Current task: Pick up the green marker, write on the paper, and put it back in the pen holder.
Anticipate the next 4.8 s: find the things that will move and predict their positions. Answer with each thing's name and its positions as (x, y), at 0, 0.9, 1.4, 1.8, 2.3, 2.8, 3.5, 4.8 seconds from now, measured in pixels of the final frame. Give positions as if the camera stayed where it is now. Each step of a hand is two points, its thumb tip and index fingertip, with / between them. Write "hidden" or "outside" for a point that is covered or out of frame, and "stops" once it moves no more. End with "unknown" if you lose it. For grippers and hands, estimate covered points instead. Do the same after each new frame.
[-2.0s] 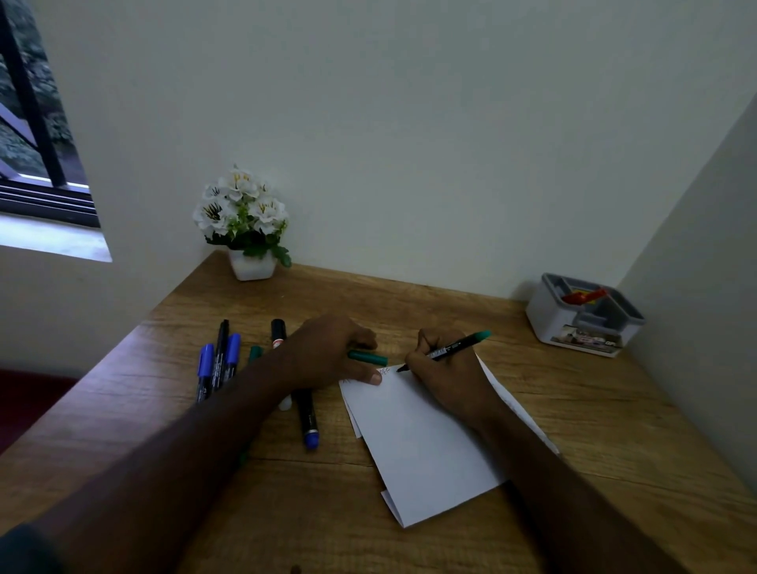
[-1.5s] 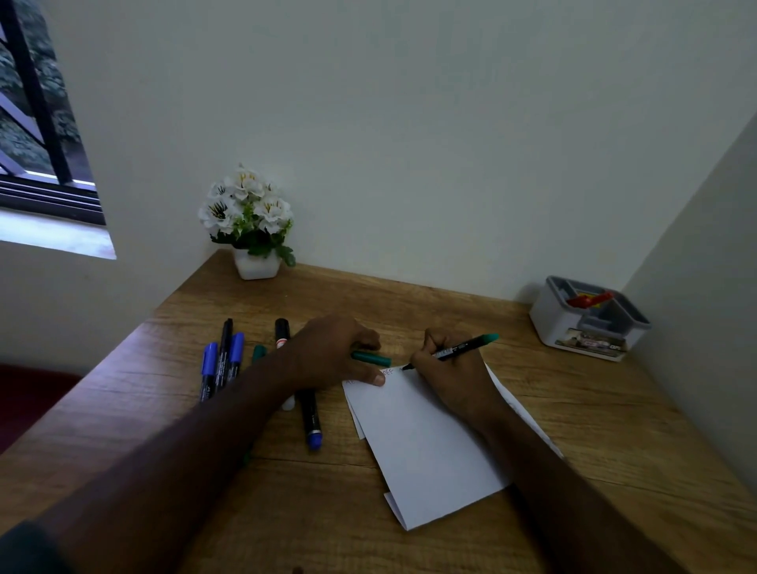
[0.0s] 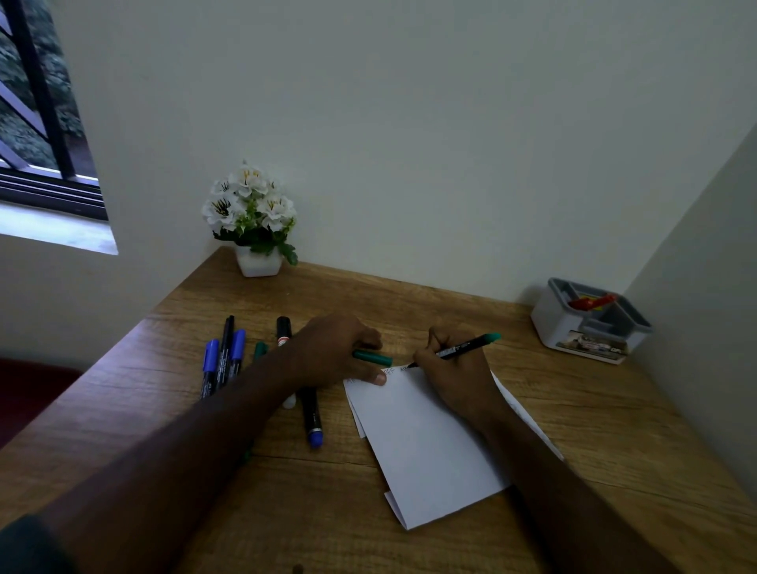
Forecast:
green marker with black barrel: (455, 350) (455, 349) (458, 350) (459, 349) (460, 349) (461, 348) (476, 342) (467, 335)
green marker cap: (373, 357) (373, 357) (373, 357) (373, 357) (373, 358) (373, 357) (376, 358) (410, 335)
left hand: (388, 376)/(382, 345) (387, 376)/(380, 349) (388, 375)/(383, 345) (387, 375)/(383, 343) (388, 375)/(382, 348) (387, 375)/(381, 349) (380, 364)/(381, 347) (408, 331)/(408, 344)
right hand: (417, 354)/(435, 364) (418, 354)/(433, 361) (420, 354)/(438, 362) (421, 354)/(438, 362) (423, 354)/(441, 362) (423, 354)/(443, 362) (440, 343)/(449, 353) (426, 330)/(439, 342)

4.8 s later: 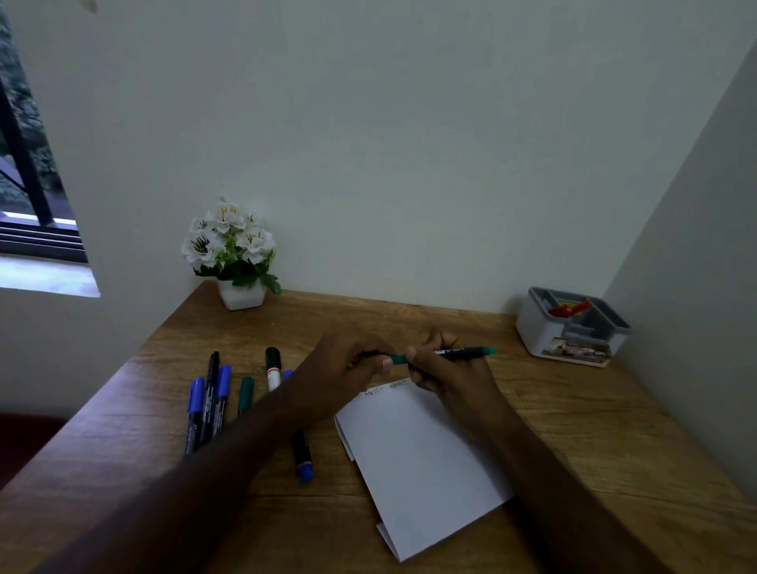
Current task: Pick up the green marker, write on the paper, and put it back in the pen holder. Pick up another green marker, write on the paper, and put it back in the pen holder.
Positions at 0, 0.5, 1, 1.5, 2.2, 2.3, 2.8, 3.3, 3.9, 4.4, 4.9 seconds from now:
green marker with black barrel: (450, 354) (443, 322) (556, 258) (571, 291) hidden hidden hidden hidden hidden hidden hidden
green marker cap: (394, 359) (410, 342) (589, 281) hidden hidden hidden hidden hidden hidden hidden hidden
green marker with black barrel: (244, 407) (244, 407) (244, 407) (244, 407) (244, 407) (244, 407) (244, 407) (233, 391) (417, 364) (459, 343) (483, 369)
green marker cap: (246, 394) (246, 394) (246, 394) (246, 394) (246, 394) (246, 394) (246, 394) (241, 363) (394, 355) (389, 349) (385, 383)
left hand: (390, 354)/(393, 367) (398, 345)/(407, 354) (491, 321)/(479, 325) (532, 315)/(521, 315) (427, 336)/(400, 343) (380, 339)/(355, 350) (194, 355)/(184, 382) (203, 373)/(202, 390) (391, 365)/(403, 346) (384, 348)/(384, 348) (395, 393)/(393, 370)
right hand: (408, 352)/(423, 363) (408, 343)/(401, 336) (569, 275)/(572, 269) (563, 295)/(571, 294) (457, 307)/(455, 314) (414, 324)/(413, 332) (245, 382)/(251, 392) (230, 383)/(246, 395) (414, 360)/(421, 367) (457, 344)/(441, 322) (444, 337)/(440, 361)

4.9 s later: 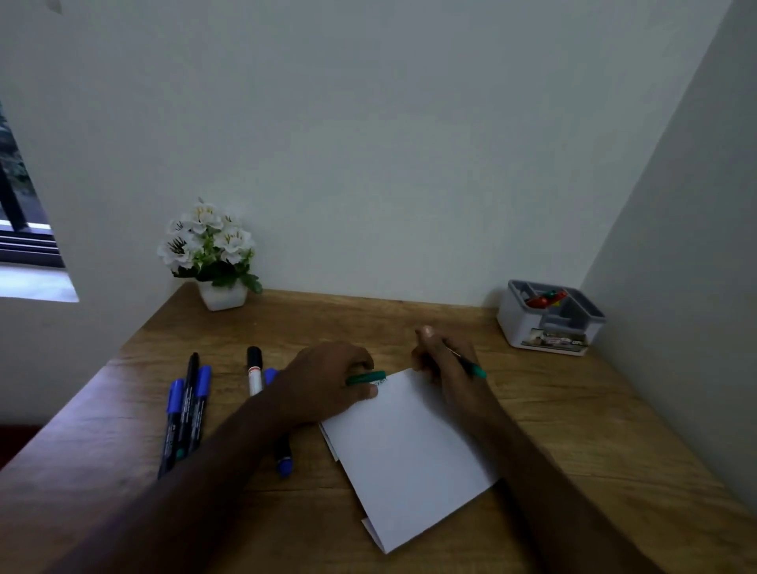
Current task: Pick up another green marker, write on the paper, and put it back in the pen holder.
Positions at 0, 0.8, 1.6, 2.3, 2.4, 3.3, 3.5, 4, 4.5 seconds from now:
green marker with black barrel: (459, 360) (453, 370) (445, 372) (446, 371) stops
white paper sheets: (410, 453) (407, 470) stops
left hand: (375, 387)/(374, 364) (376, 399)/(391, 376) stops
right hand: (422, 330)/(418, 354) (416, 379)/(422, 389) (408, 381)/(421, 388) (410, 380)/(425, 387) (410, 379)/(424, 387) (410, 378)/(425, 387) stops

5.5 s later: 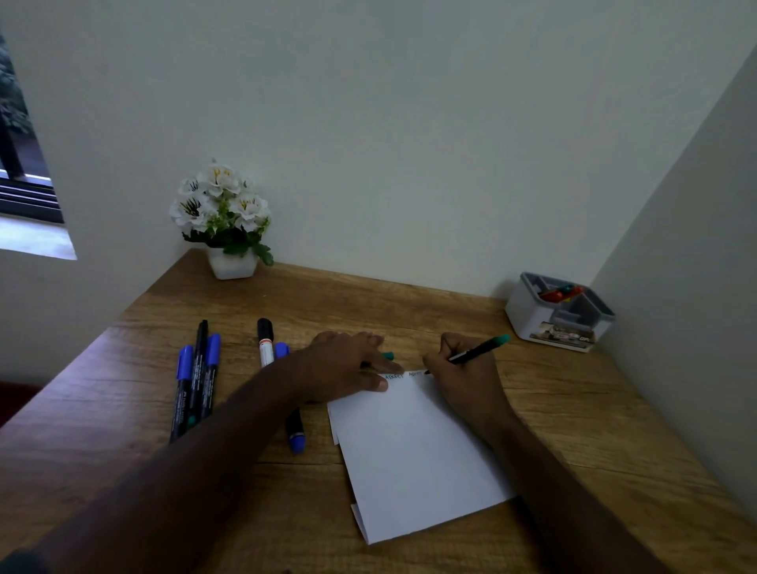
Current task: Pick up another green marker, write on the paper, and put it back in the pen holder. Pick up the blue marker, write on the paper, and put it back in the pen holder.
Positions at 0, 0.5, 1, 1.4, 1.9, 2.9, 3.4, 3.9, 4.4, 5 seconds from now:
green marker with black barrel: (468, 355) (469, 353) (489, 349) (480, 348) (482, 350) (470, 311) (544, 259) (544, 282) (556, 280) hidden
green marker cap: (387, 356) (387, 357) (382, 358) (391, 342) (399, 342) (437, 330) (558, 291) hidden hidden hidden
left hand: (386, 381)/(402, 361) (386, 381)/(403, 361) (383, 356)/(386, 338) (381, 333)/(392, 333) (393, 332)/(400, 334) (425, 336)/(438, 336) (479, 309)/(464, 314) (509, 299)/(488, 302) (510, 299)/(490, 302) (442, 301)/(430, 308)
right hand: (428, 360)/(445, 367) (429, 360)/(446, 366) (445, 340)/(452, 351) (445, 342)/(451, 352) (446, 347)/(452, 355) (429, 337)/(426, 335) (550, 282)/(548, 281) (553, 274)/(565, 269) (548, 275)/(562, 273) (484, 286)/(481, 287)

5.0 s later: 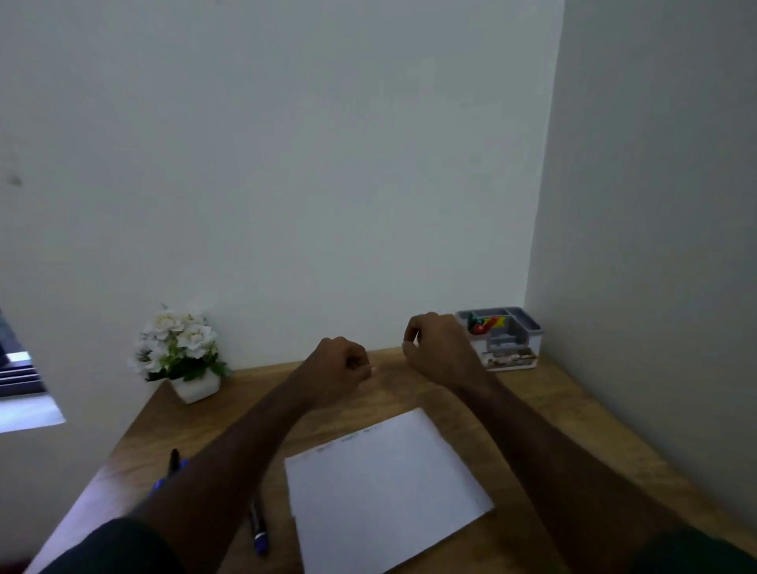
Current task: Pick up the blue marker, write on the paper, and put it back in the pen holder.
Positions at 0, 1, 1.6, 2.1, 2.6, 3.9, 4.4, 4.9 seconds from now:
blue marker with black barrel: (159, 485) (146, 525) (237, 432) (355, 418) (409, 366) (416, 405) stops
blue marker cap: (159, 485) (164, 491) (230, 414) (342, 413) (337, 419) (350, 431) stops
left hand: (373, 369)/(365, 377) (122, 490)/(121, 500) (195, 445)/(193, 428) (339, 416)/(347, 404) (330, 421)/(333, 403) (356, 475)/(367, 429) stops
right hand: (406, 344)/(405, 345) (150, 528)/(165, 492) (262, 440)/(242, 423) (353, 420)/(360, 414) (412, 373)/(382, 361) (395, 417)/(404, 420) stops

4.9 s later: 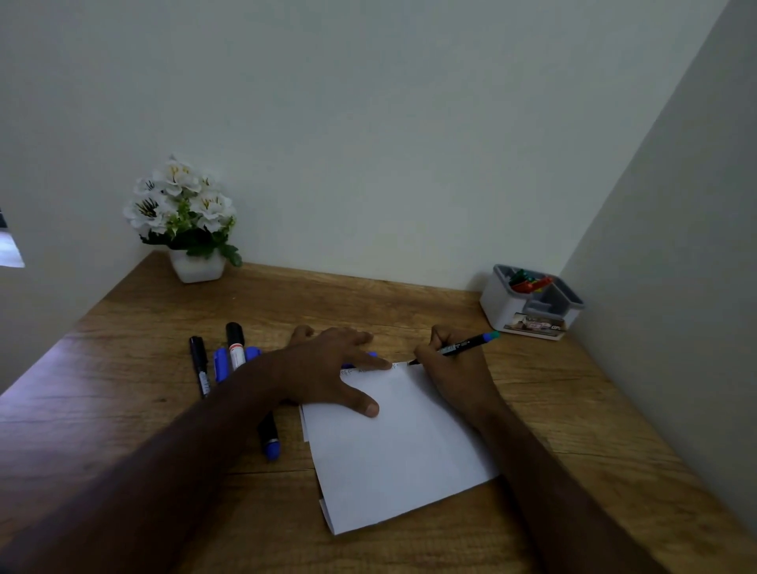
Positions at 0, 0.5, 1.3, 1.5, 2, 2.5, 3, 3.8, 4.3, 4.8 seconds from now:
left hand: (376, 406)/(389, 358) (376, 406)/(389, 358) (377, 406)/(391, 358) (377, 406)/(390, 358) (377, 406)/(389, 359) (377, 406)/(390, 358) (377, 406)/(389, 359) (377, 406)/(390, 358) (376, 406)/(389, 358) (359, 347)/(361, 344)
right hand: (421, 352)/(438, 358) (421, 351)/(438, 358) (423, 351)/(440, 356) (422, 351)/(441, 358) (424, 351)/(442, 356) (426, 349)/(443, 356) (428, 350)/(442, 355) (431, 349)/(448, 353) (433, 347)/(449, 351) (419, 341)/(425, 349)

